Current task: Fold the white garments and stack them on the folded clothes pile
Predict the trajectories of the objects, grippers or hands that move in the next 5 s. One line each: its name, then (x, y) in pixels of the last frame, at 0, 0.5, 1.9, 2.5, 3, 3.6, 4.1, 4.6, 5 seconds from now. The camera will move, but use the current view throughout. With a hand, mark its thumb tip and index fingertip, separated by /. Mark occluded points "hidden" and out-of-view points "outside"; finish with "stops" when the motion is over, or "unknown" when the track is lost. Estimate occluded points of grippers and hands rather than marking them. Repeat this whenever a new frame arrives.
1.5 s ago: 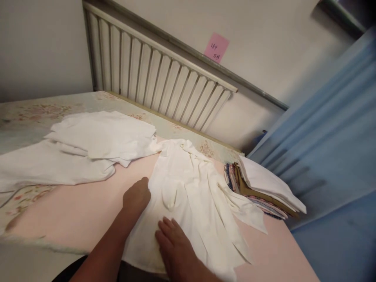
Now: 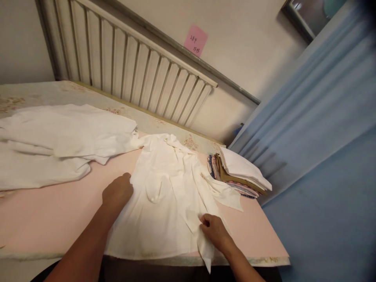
left hand: (129, 185)/(131, 180) (129, 184)/(131, 180) (129, 184)/(130, 179) (129, 185)/(127, 180) (115, 212)/(115, 205) (97, 224)/(102, 209) (90, 226)/(96, 212) (169, 214)/(171, 201) (179, 213)/(181, 199)
right hand: (206, 226)/(206, 229) (199, 174)/(199, 167) (224, 219)/(221, 219) (227, 219)/(225, 221) (228, 221)/(226, 224) (227, 226)/(225, 229) (224, 231)/(222, 235) stops

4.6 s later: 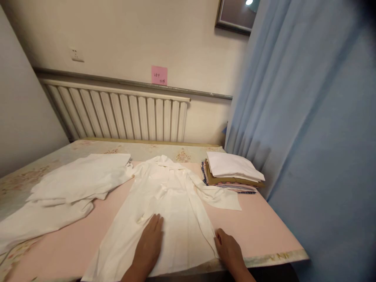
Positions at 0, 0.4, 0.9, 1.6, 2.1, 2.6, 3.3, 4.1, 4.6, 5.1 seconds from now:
left hand: (161, 230)/(162, 218) (172, 227)/(173, 214) (172, 227)/(174, 214) (170, 212)/(168, 212) (167, 215)/(168, 210) (169, 221)/(168, 211) (173, 234)/(173, 221) stops
right hand: (219, 237)/(218, 241) (219, 237)/(218, 241) (218, 237)/(218, 241) (218, 237)/(218, 241) (218, 237)/(218, 242) (218, 237)/(218, 242) (218, 237)/(219, 242) (199, 218)/(201, 220) (215, 204)/(214, 205) (218, 208)/(217, 210)

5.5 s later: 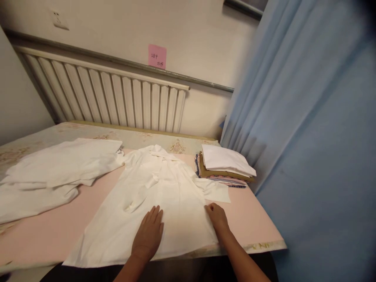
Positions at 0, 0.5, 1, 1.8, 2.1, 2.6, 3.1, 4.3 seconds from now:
right hand: (208, 205)/(208, 212) (214, 221)/(214, 225) (217, 189)/(217, 182) (210, 191)/(209, 191) (212, 178)/(211, 177) (212, 166)/(210, 164) (210, 178)/(207, 176) (197, 207)/(197, 210)

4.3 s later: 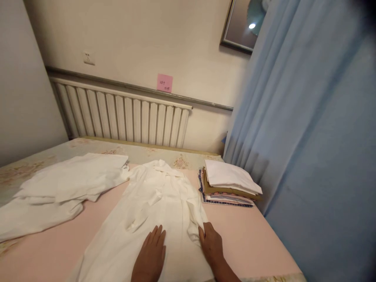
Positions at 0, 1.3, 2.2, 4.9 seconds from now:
left hand: (163, 245)/(166, 232) (147, 244)/(147, 230) (149, 247)/(150, 230) unknown

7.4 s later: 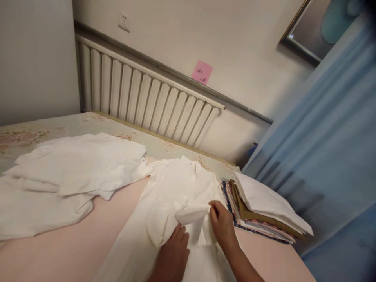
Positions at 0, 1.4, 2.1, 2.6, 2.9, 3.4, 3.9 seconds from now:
white blouse with neck ties: (175, 227) (176, 241) (176, 239) (178, 240) (177, 241) (176, 239) (176, 236)
left hand: (183, 247)/(191, 236) outside/(205, 269) (202, 278)/(204, 266) outside outside (190, 243)/(188, 240) (190, 234)/(194, 240)
right hand: (212, 207)/(207, 207) (206, 229)/(202, 229) (182, 186)/(181, 184) (148, 251)/(154, 244) (177, 238)/(169, 236) (220, 241)/(215, 250) (214, 260)/(205, 272)

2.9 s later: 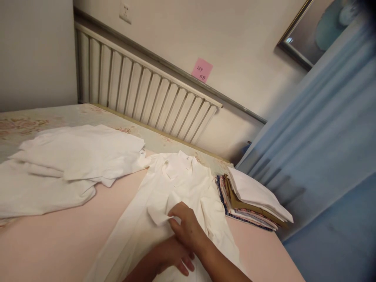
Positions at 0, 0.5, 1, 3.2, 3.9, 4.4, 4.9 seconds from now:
left hand: (199, 263)/(196, 258) (185, 224)/(183, 223) (185, 217)/(188, 223) (181, 212)/(188, 214) (185, 217)/(193, 225) (191, 229)/(195, 232) (194, 247)/(196, 248)
right hand: (173, 219)/(167, 218) (211, 221)/(206, 227) (206, 236)/(198, 245) unknown

